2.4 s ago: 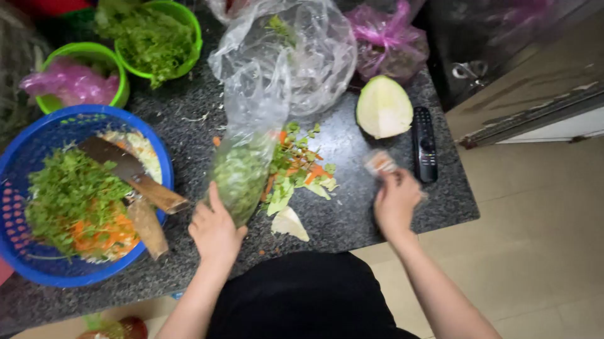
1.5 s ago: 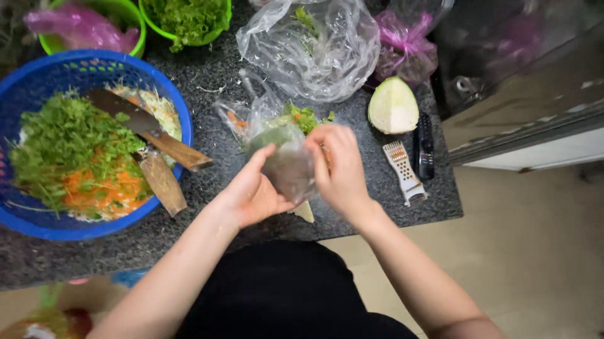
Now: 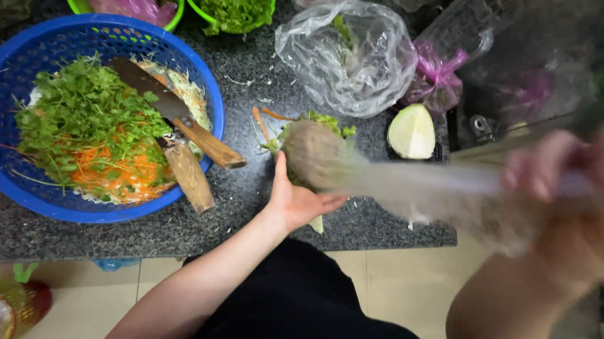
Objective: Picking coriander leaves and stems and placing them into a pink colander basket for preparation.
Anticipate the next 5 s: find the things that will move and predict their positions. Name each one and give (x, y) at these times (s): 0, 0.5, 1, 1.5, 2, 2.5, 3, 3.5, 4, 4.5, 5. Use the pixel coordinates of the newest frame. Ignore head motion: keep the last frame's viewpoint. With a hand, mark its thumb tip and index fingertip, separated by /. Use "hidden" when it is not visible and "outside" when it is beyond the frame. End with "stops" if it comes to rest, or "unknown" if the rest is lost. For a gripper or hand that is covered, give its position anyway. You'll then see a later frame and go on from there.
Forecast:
long clear plastic bag: (415, 184) (419, 117) (424, 49) (320, 87) (326, 100) stops
bunch of coriander with roots: (316, 155) (304, 152) (310, 156) (306, 159) (280, 173) (282, 162) stops
blue colander of shredded vegetables: (102, 120) (102, 120) (102, 120) (102, 120) (102, 120) (102, 120) (98, 152) (96, 181) (102, 177) stops
dark cleaver with wooden handle: (176, 111) (176, 111) (176, 111) (176, 111) (176, 111) (176, 111) (151, 164) (142, 192) (144, 201) stops
steel knife with pale wooden handle: (176, 149) (176, 149) (176, 149) (176, 149) (176, 149) (176, 149) (166, 169) (88, 245) (109, 224) stops
coriander stalk with yellowed leaves: hidden hidden hidden hidden hidden hidden hidden hidden (290, 157) (283, 145) (299, 132)
left hand: (278, 152)/(328, 174) (327, 170)/(350, 209) (312, 175)/(264, 176) (317, 174)/(265, 160) (282, 159)/(295, 104) (222, 162)/(213, 130) (183, 222)/(190, 175) (172, 234)/(178, 206) (273, 198)/(277, 190) (279, 176)/(281, 170) (142, 175)/(119, 159)

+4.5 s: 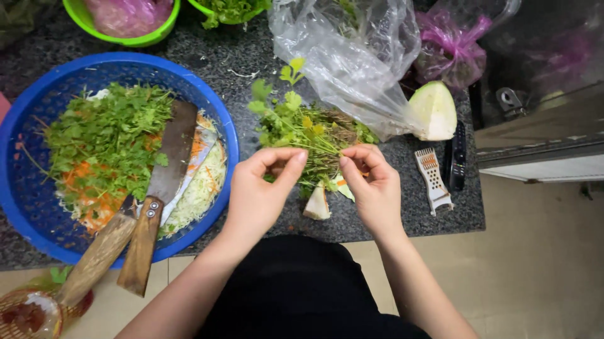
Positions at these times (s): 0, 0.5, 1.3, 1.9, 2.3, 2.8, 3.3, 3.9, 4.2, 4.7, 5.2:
blue colander of shredded vegetables: (117, 160) (117, 160) (96, 251) outside outside outside (24, 122) stops
dark cleaver with wooden handle: (160, 191) (160, 191) (125, 256) outside outside outside (94, 140) stops
steel knife with pale wooden handle: (126, 215) (126, 215) (109, 300) outside outside outside outside outside outside stops
pink colander basket: (4, 105) (4, 105) (4, 105) outside (61, 162) (124, 118) (153, 123) (172, 169) stops
coriander stalk with yellowed leaves: (304, 127) (315, 113) (135, 43) outside (199, 86) (218, 108) (318, 106) (327, 116) (324, 124) (322, 120) (326, 116)
left hand: (301, 161)/(303, 154) (156, 165)/(131, 147) (101, 321)/(110, 306) outside outside outside (170, 200)/(160, 181) (320, 157)/(322, 150) (314, 155)/(317, 153) (314, 153)/(247, 124) (319, 160)/(300, 155)
right hand: (342, 162)/(342, 157) (347, 158)/(344, 148) (178, 90)/(176, 90) outside (240, 132)/(236, 131) (257, 161)/(254, 162) (341, 160)/(341, 157) (352, 167)/(354, 162) (346, 177)/(347, 170) (333, 175)/(330, 170) (331, 172)/(325, 171)

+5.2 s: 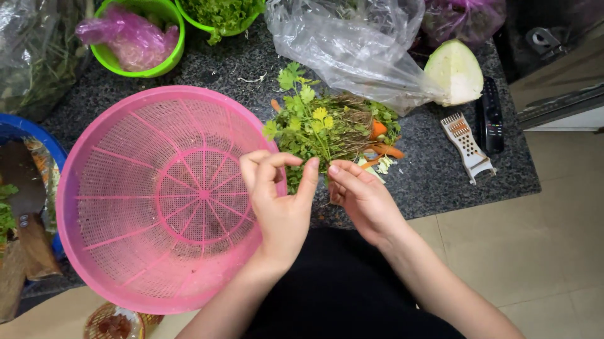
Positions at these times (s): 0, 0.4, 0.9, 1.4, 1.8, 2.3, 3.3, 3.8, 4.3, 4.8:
coriander stalk with yellowed leaves: (311, 118) (309, 120) (314, 123) (310, 132) (313, 126) (428, 107) (418, 120) stops
thin coriander sprig: hidden hidden hidden hidden (275, 145) (227, 145) (209, 169) stops
small coriander sprig: hidden hidden hidden hidden hidden hidden hidden (322, 149) (338, 142) (343, 144)
left hand: (314, 163)/(292, 163) (316, 157)/(308, 142) (317, 156)/(312, 152) (321, 165)/(316, 170) (321, 164)/(324, 163) (257, 161)/(260, 158) (271, 190)/(279, 178) (302, 192)/(311, 184) (333, 156)/(330, 142) (330, 153)/(335, 154)
right hand: (336, 169)/(331, 168) (335, 171)/(330, 167) (335, 173)/(332, 170) (337, 172)/(335, 169) (341, 164)/(336, 164) (415, 148)/(408, 153) (343, 160)/(349, 152) (355, 161)/(358, 156) (354, 161)/(348, 158) (362, 152)/(356, 156)

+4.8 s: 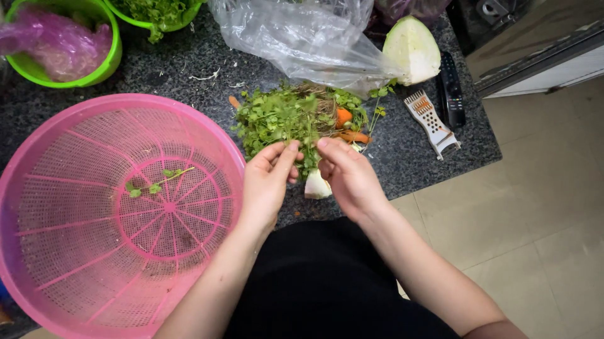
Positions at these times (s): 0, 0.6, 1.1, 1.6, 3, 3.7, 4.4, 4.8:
small coriander sprig: (306, 137) (303, 138) (300, 141) (299, 154) (292, 153) (180, 177) (172, 177) (172, 177)
small coriander sprig: hidden hidden hidden hidden hidden hidden (302, 112) (298, 129)
left hand: (294, 148)/(300, 148) (296, 147)/(294, 132) (292, 149)/(293, 147) (297, 153)/(300, 142) (297, 164)/(297, 159) (206, 185)/(200, 173) (302, 165)/(301, 141) (301, 141)/(305, 132)
right hand: (325, 143)/(320, 147) (322, 148)/(317, 154) (317, 154)/(313, 155) (316, 152)/(310, 159) (307, 173)/(310, 169) (326, 135)/(311, 124) (349, 121)/(349, 115) (331, 148)/(326, 143)

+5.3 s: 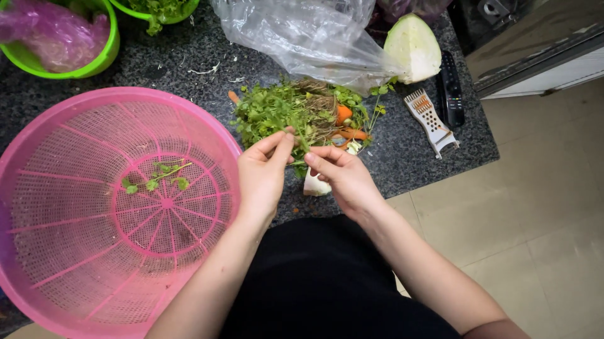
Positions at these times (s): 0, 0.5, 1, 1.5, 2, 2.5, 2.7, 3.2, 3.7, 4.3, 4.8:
small coriander sprig: (293, 134) (318, 105) (292, 130) (279, 130) (150, 171) (159, 148) stops
small coriander sprig: hidden hidden hidden hidden hidden (256, 152) (259, 147) (262, 155) (237, 149) (143, 151) (143, 151)
left hand: (289, 138)/(292, 130) (303, 158)/(311, 172) (300, 143)/(299, 138) (300, 148)/(298, 144) (170, 163)/(180, 158) (206, 174)/(202, 157) (229, 173)/(230, 159) (268, 166)/(268, 156) (257, 162)/(259, 156) (173, 170)/(162, 161) (214, 176)/(213, 158)
right hand: (312, 158)/(306, 154) (324, 143)/(316, 149) (311, 156)/(305, 149) (315, 149)/(311, 154) (378, 128)/(393, 115) (273, 160)/(280, 156) (281, 158)/(285, 153) (286, 171)/(289, 164) (293, 168)/(291, 168) (346, 134)/(350, 127) (312, 133)/(314, 130)

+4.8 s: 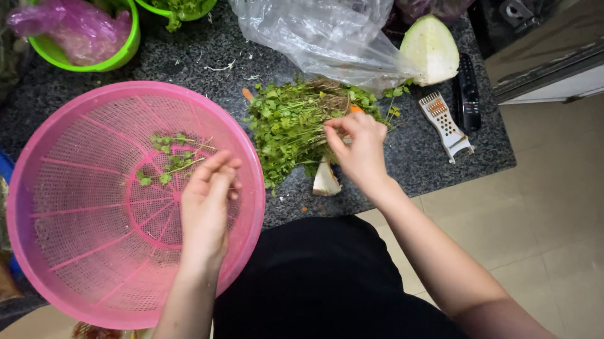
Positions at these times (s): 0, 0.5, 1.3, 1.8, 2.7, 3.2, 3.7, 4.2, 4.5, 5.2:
leafy coriander sprig: hidden hidden (292, 133) (281, 126) (257, 157) (270, 164) (188, 159) (181, 168) stops
left hand: (228, 170)/(228, 153) (275, 170)/(280, 155) (264, 176)/(270, 163) (287, 161)/(292, 150) (284, 145)/(284, 140) (291, 153)/(290, 151) (223, 143)/(232, 149) (203, 165)/(197, 151) (224, 165)/(219, 147) (325, 167)/(318, 136)
right hand: (326, 131)/(329, 127) (376, 123)/(372, 121) (325, 130)/(327, 125) (328, 139)/(326, 138) (314, 148)/(309, 153) (314, 151)/(307, 156) (364, 140)/(364, 135) (320, 137)/(318, 130) (317, 138)/(319, 134) (324, 135)/(327, 130)

